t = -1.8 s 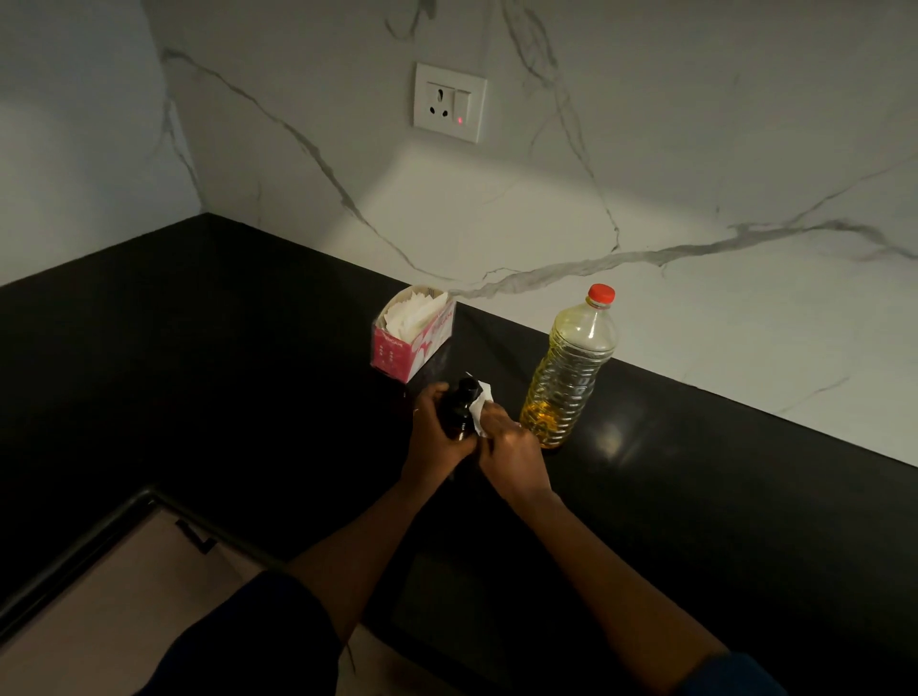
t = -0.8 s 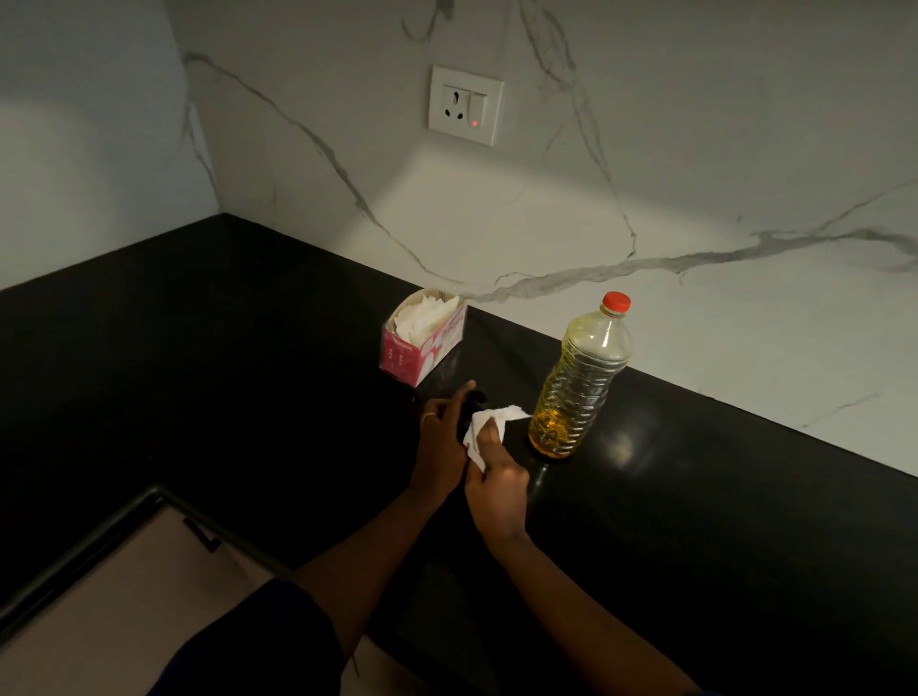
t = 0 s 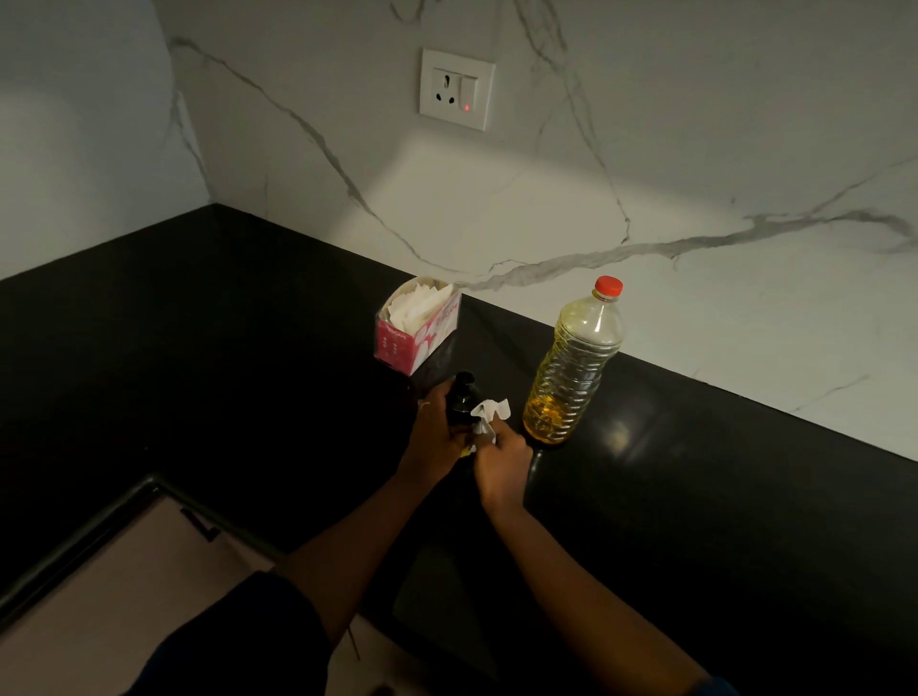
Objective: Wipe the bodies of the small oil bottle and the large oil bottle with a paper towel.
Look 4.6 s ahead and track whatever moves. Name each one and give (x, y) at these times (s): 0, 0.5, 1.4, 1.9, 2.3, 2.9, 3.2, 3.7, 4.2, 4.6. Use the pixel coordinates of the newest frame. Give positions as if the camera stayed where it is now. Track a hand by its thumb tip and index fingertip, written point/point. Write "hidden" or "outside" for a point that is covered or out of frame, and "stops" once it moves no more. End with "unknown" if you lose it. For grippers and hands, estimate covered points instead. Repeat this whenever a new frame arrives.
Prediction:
white paper towel: (489, 413) (490, 388) (496, 395) (500, 400) (501, 390) (493, 410) (495, 406) (490, 424) (482, 395) (491, 410)
left hand: (475, 422)/(456, 381) (476, 440)/(446, 397) (479, 404)/(465, 370) (481, 392)/(472, 362) (478, 397)/(464, 384) (481, 398)/(459, 388) (479, 395)/(456, 380) (467, 407)/(456, 392) (461, 400)/(454, 383) (467, 394)/(453, 378)
right hand: (485, 429)/(473, 428) (483, 415)/(469, 403) (492, 422)/(469, 410) (495, 422)/(497, 399) (488, 430)/(488, 398) (477, 453)/(468, 426) (471, 449)/(476, 413) (462, 456)/(466, 433) (463, 432)/(455, 416) (458, 434)/(482, 406)

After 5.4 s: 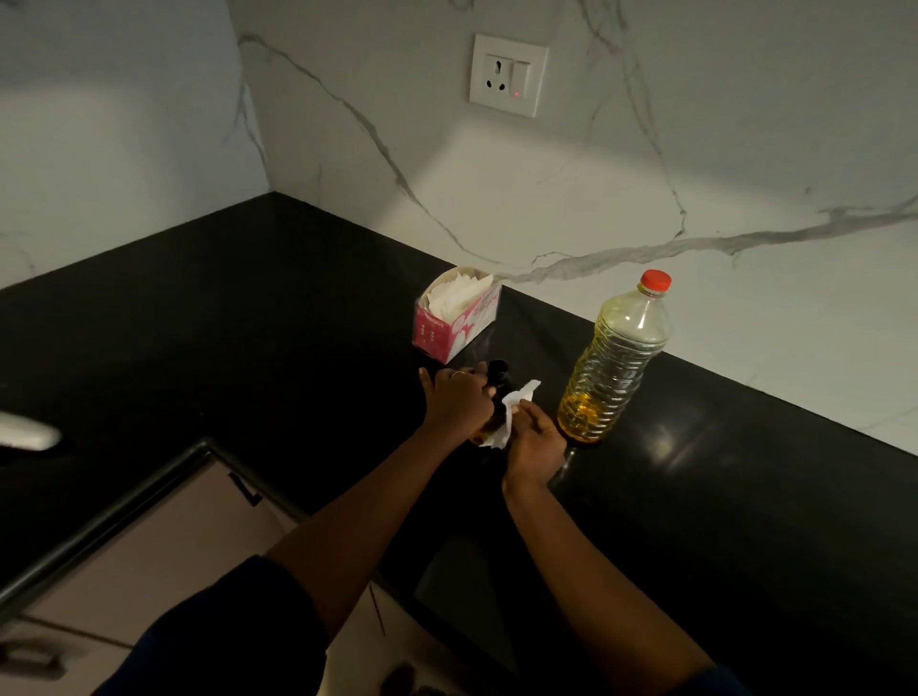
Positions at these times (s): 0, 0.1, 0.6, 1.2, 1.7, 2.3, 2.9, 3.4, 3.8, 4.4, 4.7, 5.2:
white paper towel: (512, 409) (507, 415) (502, 419) (492, 429) (503, 408) (509, 417) (504, 423) (506, 401) (486, 427) (492, 433) (505, 409) (493, 428)
left hand: (489, 387)/(483, 366) (490, 386)/(482, 364) (496, 378)/(475, 387) (489, 376)/(472, 380) (497, 373)/(481, 364) (506, 379)/(476, 372) (508, 373)/(482, 361) (499, 375)/(473, 357) (501, 373)/(475, 362) (496, 381)/(475, 354) (504, 380)/(472, 363) (489, 383)/(464, 359)
right hand: (518, 414)/(520, 403) (512, 415)/(515, 403) (514, 425)/(495, 433) (517, 432)/(515, 414) (520, 409)/(514, 387) (520, 425)/(515, 397) (524, 422)/(516, 397) (516, 408)/(514, 383) (506, 436)/(506, 415) (511, 433)/(510, 413) (514, 412)/(515, 388) (516, 427)/(509, 408)

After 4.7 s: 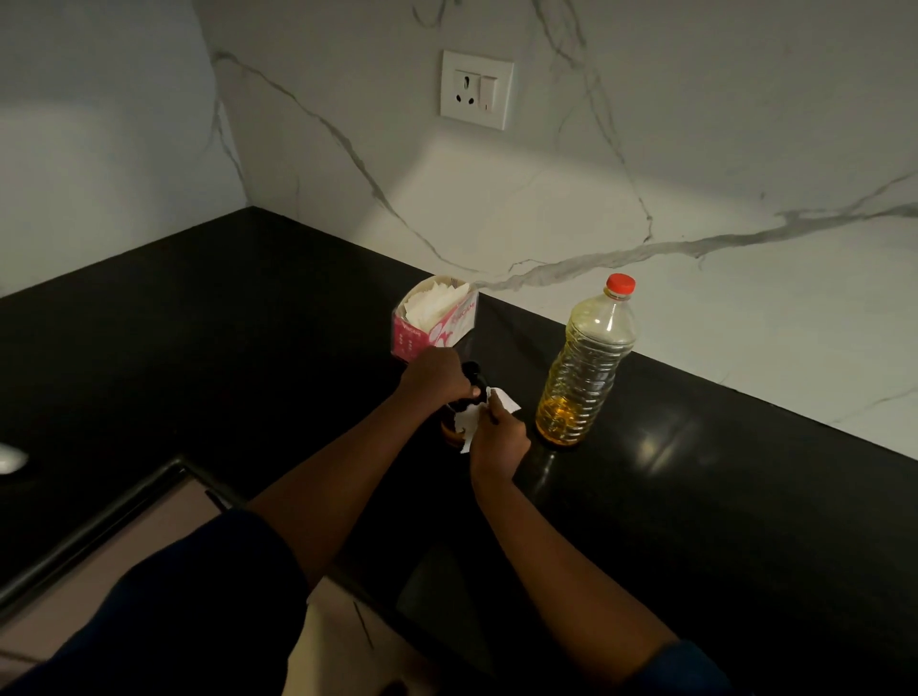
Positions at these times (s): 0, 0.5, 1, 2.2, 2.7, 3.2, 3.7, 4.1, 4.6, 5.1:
white paper towel: (482, 415) (471, 434) (469, 442) (479, 426) (474, 417) (459, 441) (478, 424) (476, 423) (473, 442) (464, 433)
left hand: (480, 385)/(448, 370) (465, 389)/(440, 366) (471, 386)/(455, 357) (472, 382)/(448, 364) (468, 391)/(464, 358) (470, 383)/(455, 370) (476, 392)/(443, 372) (481, 390)/(446, 373) (466, 397)/(460, 363) (468, 387)/(451, 373)
right hand: (491, 417)/(492, 393) (494, 432)/(487, 414) (489, 446)/(484, 427) (488, 439)/(484, 409) (491, 422)/(491, 397) (484, 446)/(475, 438) (482, 440)/(484, 406) (488, 429)/(490, 407) (488, 448)/(487, 428) (480, 432)/(485, 419)

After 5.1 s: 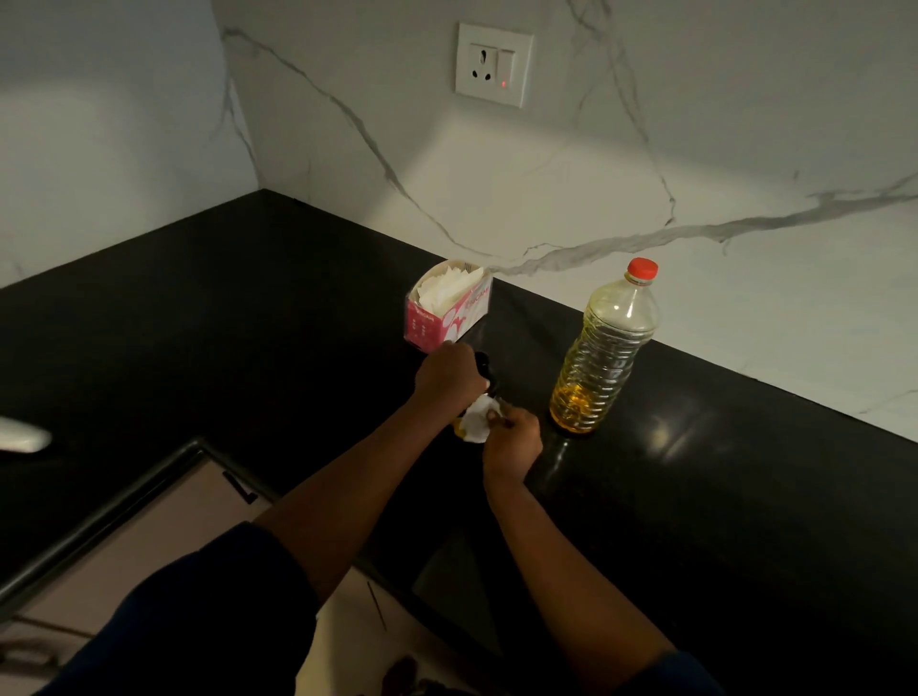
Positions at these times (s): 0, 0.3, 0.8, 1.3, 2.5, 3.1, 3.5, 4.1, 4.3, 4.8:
white paper towel: (478, 419) (482, 418) (478, 430) (489, 425) (471, 435) (483, 423) (515, 382) (632, 352) (688, 308) (672, 291)
small dark oil bottle with black cap: (478, 392) (479, 396) (476, 399) (469, 397) (475, 390) (475, 387) (484, 361) stops
left hand: (483, 373)/(465, 359) (492, 376)/(461, 356) (495, 377)/(460, 360) (490, 385)/(446, 355) (488, 368)/(460, 357) (491, 366)/(461, 354) (504, 365)/(450, 333) (568, 325)/(546, 278) (613, 342)/(602, 266) (626, 318)/(627, 271)
right hand: (494, 418)/(499, 406) (496, 423)/(498, 403) (498, 441)/(498, 416) (503, 426)/(489, 411) (476, 440)/(488, 412) (484, 421)/(489, 405) (520, 378)/(517, 364) (628, 356)/(634, 340) (691, 316)/(697, 306) (641, 301)/(652, 283)

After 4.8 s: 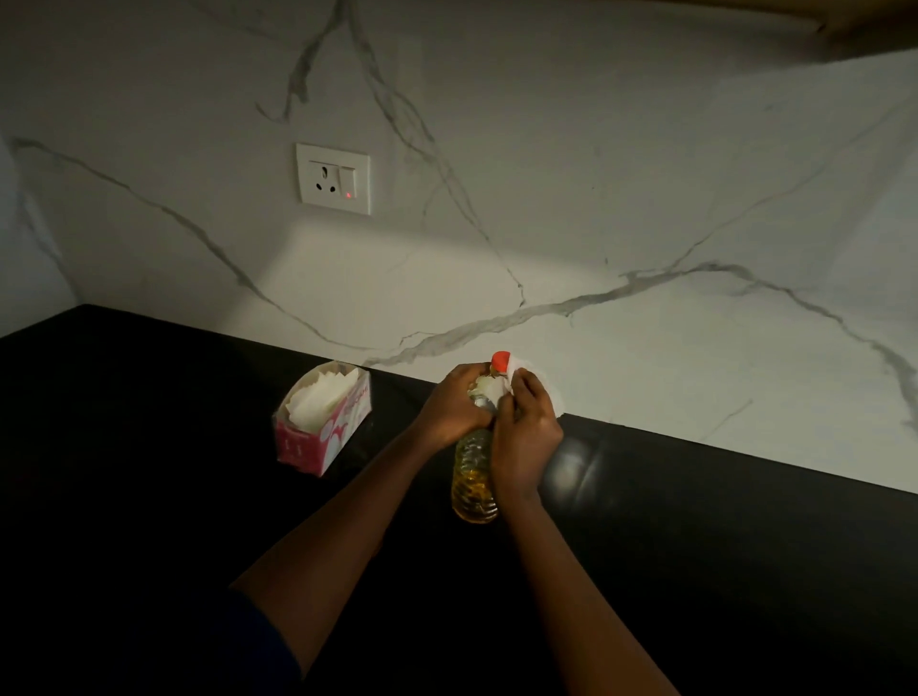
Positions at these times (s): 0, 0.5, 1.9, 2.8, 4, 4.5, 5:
white paper towel: (534, 380) (529, 387) (542, 403) (547, 405) (548, 424) (531, 424) (545, 418)
large clear oil bottle with red cap: (485, 439) (492, 448) (495, 458) (501, 458) stops
left hand: (501, 409)/(492, 362) (510, 418)/(494, 372) (517, 439)/(496, 391) (520, 450)/(495, 391) (528, 436)/(495, 397) (521, 420)/(491, 391) (534, 452)/(496, 395)
right hand: (509, 394)/(515, 374) (512, 405)/(516, 385) (522, 420)/(522, 396) (533, 421)/(536, 395) (543, 435)/(528, 422) (509, 441)/(508, 412) (546, 429)/(541, 407)

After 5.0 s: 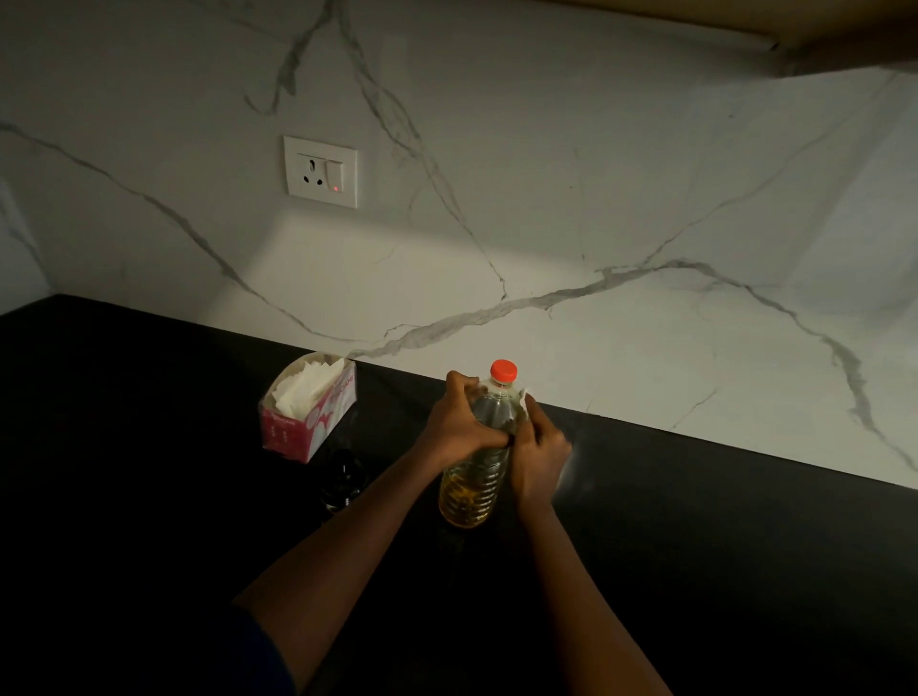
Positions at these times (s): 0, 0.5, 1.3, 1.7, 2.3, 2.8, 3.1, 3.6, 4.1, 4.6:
white paper towel: (524, 402) (517, 395) (529, 411) (536, 441) (511, 441) (503, 462) (505, 462) (503, 449) (503, 456) (488, 493)
left hand: (513, 433)/(478, 380) (508, 434)/(476, 379) (519, 416)/(473, 380) (517, 416)/(475, 375) (525, 395)/(493, 367) stops
right hand: (524, 412)/(520, 392) (528, 396)/(501, 397) (543, 419)/(516, 408) (542, 442)/(537, 428) (525, 415)/(527, 398) (516, 447)/(526, 432) (510, 459)/(506, 441) (510, 430)/(505, 412) (516, 446)/(515, 424) (513, 461)/(509, 451)

